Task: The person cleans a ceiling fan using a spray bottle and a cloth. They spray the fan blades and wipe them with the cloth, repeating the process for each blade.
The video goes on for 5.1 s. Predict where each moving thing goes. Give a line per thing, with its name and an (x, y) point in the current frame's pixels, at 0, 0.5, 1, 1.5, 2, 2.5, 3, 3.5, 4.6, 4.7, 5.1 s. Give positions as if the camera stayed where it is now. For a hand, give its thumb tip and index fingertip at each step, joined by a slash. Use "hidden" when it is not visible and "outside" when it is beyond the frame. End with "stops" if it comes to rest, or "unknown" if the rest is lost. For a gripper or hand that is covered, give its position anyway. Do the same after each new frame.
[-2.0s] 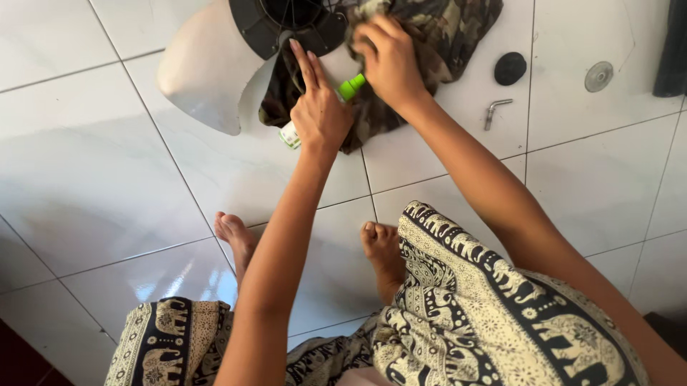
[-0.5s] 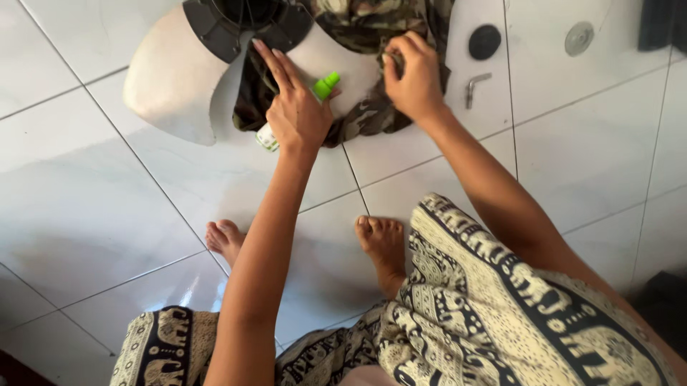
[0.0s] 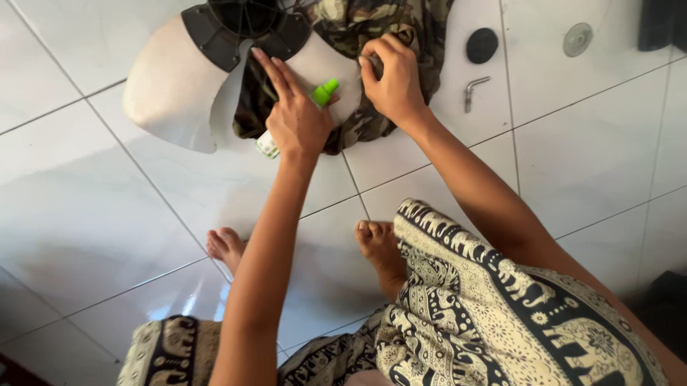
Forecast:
white fan blade assembly with black hub: (245, 11) outside (243, 8) (243, 32) (238, 27) (244, 29) (246, 46) (251, 36) (234, 10) stops
small spray bottle with green nozzle: (296, 118) (295, 121) (296, 120) (287, 115) (290, 119) (295, 118) (294, 116) (301, 115) (279, 110) (261, 111) (285, 172)
camouflage cloth: (376, 59) (379, 47) (376, 55) (379, 66) (375, 68) (380, 68) (379, 75) (382, 64) (377, 41) stops
left hand: (334, 93)/(273, 60) (333, 96)/(273, 60) (331, 91)/(271, 58) (331, 89)/(270, 57) (330, 91)/(266, 61) (329, 93)/(269, 61) (327, 89)/(267, 60) (337, 91)/(273, 60) (304, 83)/(267, 59) (286, 85)/(260, 78) (308, 124)/(309, 168)
right hand: (368, 59)/(373, 57) (380, 75)/(382, 70) (362, 80)/(364, 73) (363, 110)/(363, 105) (349, 123)/(347, 115) (351, 114)/(348, 109) (339, 131)/(338, 123) (356, 130)/(353, 121) (407, 84)/(407, 82) (406, 81)/(406, 79) (394, 76)/(397, 68)

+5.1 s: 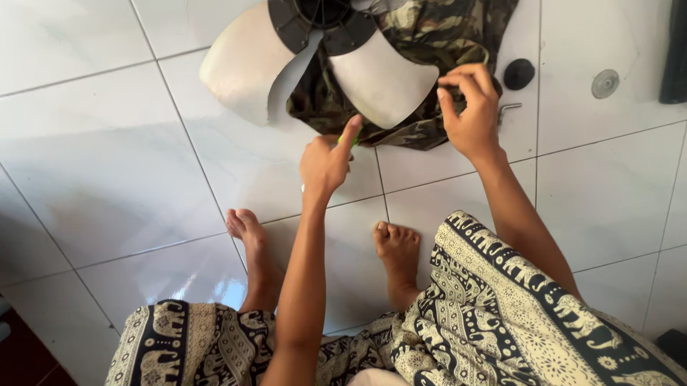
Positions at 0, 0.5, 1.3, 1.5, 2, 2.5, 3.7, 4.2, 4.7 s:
white fan blade assembly with black hub: (320, 6) (320, 6) (320, 6) (326, 12) (327, 8) (326, 7) (329, 2) outside outside
small spray bottle with green nozzle: (327, 161) (352, 121) (318, 72) (297, 32) (301, 21) (295, 24) (358, 152) (352, 166) (346, 164)
camouflage cloth: (435, 51) (435, 51) (428, 69) (425, 64) (426, 58) (415, 60) (462, 47) stops
left hand: (359, 119)/(348, 161) (404, 92)/(366, 124) (344, 65)/(335, 10) (350, 24)/(323, 17) (355, 8)/(333, 7) (350, 11)/(322, 5) (384, 150)/(380, 113) (376, 161)/(374, 120) (368, 161)/(372, 121)
right hand: (443, 90)/(447, 83) (479, 97)/(493, 92) (388, 101)/(380, 66) (383, 94)/(384, 57) (389, 54)/(379, 30) (352, 96)/(344, 60) (418, 86)/(419, 80) (429, 62)/(433, 61) (453, 44)/(472, 32)

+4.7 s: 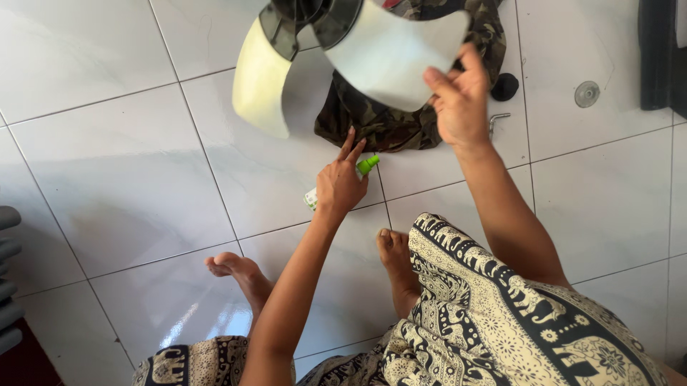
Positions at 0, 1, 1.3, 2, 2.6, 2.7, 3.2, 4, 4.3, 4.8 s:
white fan blade assembly with black hub: (306, 5) (315, 28) (313, 30) (310, 35) (274, 75) (274, 75) (274, 75) (273, 80) (281, 82) (274, 73)
small spray bottle with green nozzle: (340, 182) (338, 181) (309, 163) (305, 168) (198, 169) (239, 141) (339, 146) (283, 129) (296, 132) (293, 127)
camouflage cloth: (419, 70) (419, 70) (419, 70) (419, 70) (419, 70) (419, 70) (419, 70) (416, 82) (407, 90) (400, 82)
left hand: (361, 178)/(362, 140) (362, 177)/(360, 140) (326, 141)/(320, 125) (335, 153)/(319, 143) (240, 161)/(215, 154) (284, 123)/(265, 134) (383, 122)/(356, 158) (319, 121)/(312, 68) (314, 124)/(321, 77) (309, 113)/(317, 68)
right hand: (427, 69)/(443, 57) (410, 112)/(402, 114) (498, 11)/(512, 10) (356, 159)/(363, 144) (494, 86)/(505, 79) (476, 90)/(488, 80) (472, 105)/(482, 95) (379, 114)/(377, 101) (370, 120)/(362, 107) (354, 137)/(341, 128)

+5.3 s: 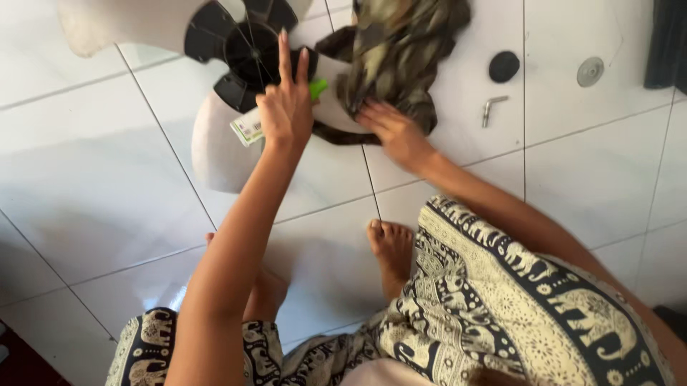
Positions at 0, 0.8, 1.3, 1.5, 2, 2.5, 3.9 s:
small spray bottle with green nozzle: (277, 112) (267, 97) (264, 91) (267, 94) (271, 92) (266, 90) (342, 119)
camouflage cloth: (397, 56) (388, 53) (374, 56) (373, 63) (374, 59) (388, 32) (412, 57)
left hand: (310, 96)/(301, 50) (299, 103)/(312, 60) (288, 93)/(306, 52) (296, 96)/(306, 51) (295, 94)/(308, 52) (282, 80)/(300, 52) (394, 99)/(354, 122)
right hand: (401, 69)/(389, 56) (349, 80)/(339, 66) (330, 118)/(314, 98) (340, 103)/(324, 89) (334, 117)/(312, 102) (370, 61)/(344, 39) (425, 75)/(428, 67)

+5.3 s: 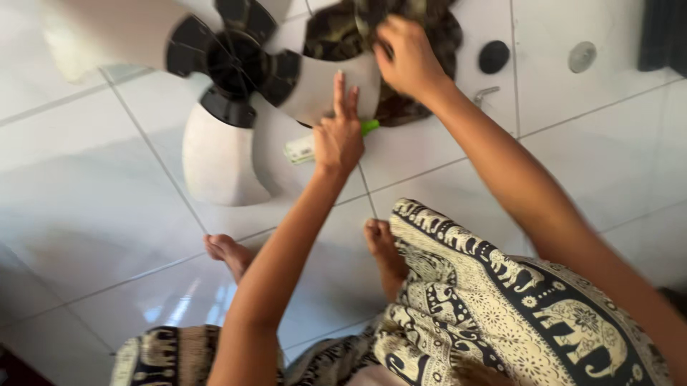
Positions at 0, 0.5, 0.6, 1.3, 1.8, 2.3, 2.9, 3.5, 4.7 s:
white fan blade assembly with black hub: (235, 62) (235, 68) (235, 68) (237, 72) (235, 72) (243, 77) (231, 85) (240, 81) (222, 65)
small spray bottle with green nozzle: (328, 140) (333, 143) (336, 144) (330, 169) (325, 165) (333, 166) (330, 169) (332, 169) (207, 114)
camouflage cloth: (397, 48) (392, 39) (394, 38) (387, 53) (385, 50) (391, 52) (393, 61) (386, 54) (380, 46)
left hand: (347, 128)/(351, 86) (348, 132)/(352, 89) (349, 134)/(351, 99) (360, 141)/(342, 116) (349, 145)/(338, 112) (356, 149)/(346, 113) (359, 152)/(338, 117) (355, 160)/(343, 114) (236, 116)/(252, 45)
right hand: (375, 57)/(376, 50) (367, 61)/(366, 54) (352, 68)/(349, 57) (331, 82)/(326, 73) (361, 81)/(349, 77) (347, 72)/(335, 69) (380, 92)/(373, 91) (373, 103)/(365, 102) (416, 20)/(412, 11)

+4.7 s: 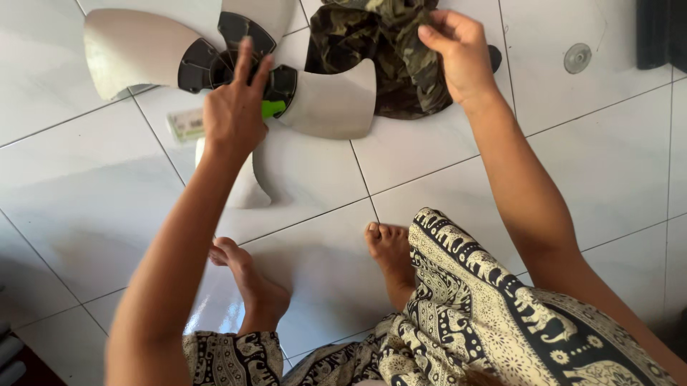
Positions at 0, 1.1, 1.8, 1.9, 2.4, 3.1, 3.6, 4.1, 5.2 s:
white fan blade assembly with black hub: (238, 73) (280, 76) (273, 75) (274, 80) (273, 81) (270, 85) (273, 89) stops
small spray bottle with green nozzle: (223, 118) (291, 72) (287, 74) (287, 78) (291, 77) (287, 77) (286, 84) (295, 83) (284, 87)
camouflage cloth: (386, 56) (400, 50) (397, 49) (394, 47) (402, 65) (391, 66) (400, 60) (397, 45) hidden
left hand: (250, 120)/(266, 55) (313, 78)/(316, 56) (306, 81)/(306, 40) (304, 81)/(308, 32) (307, 78)/(310, 51) (306, 85)/(304, 46) (306, 84)/(307, 38) (309, 84)/(309, 35) (299, 89)/(308, 31)
right hand: (420, 30)/(416, 22) (359, 56)/(339, 34) (356, 71)/(336, 47) (359, 77)/(339, 64) (364, 89)/(345, 73) (355, 119)/(332, 101) (398, 96)/(372, 78) (381, 82)/(355, 61) unknown

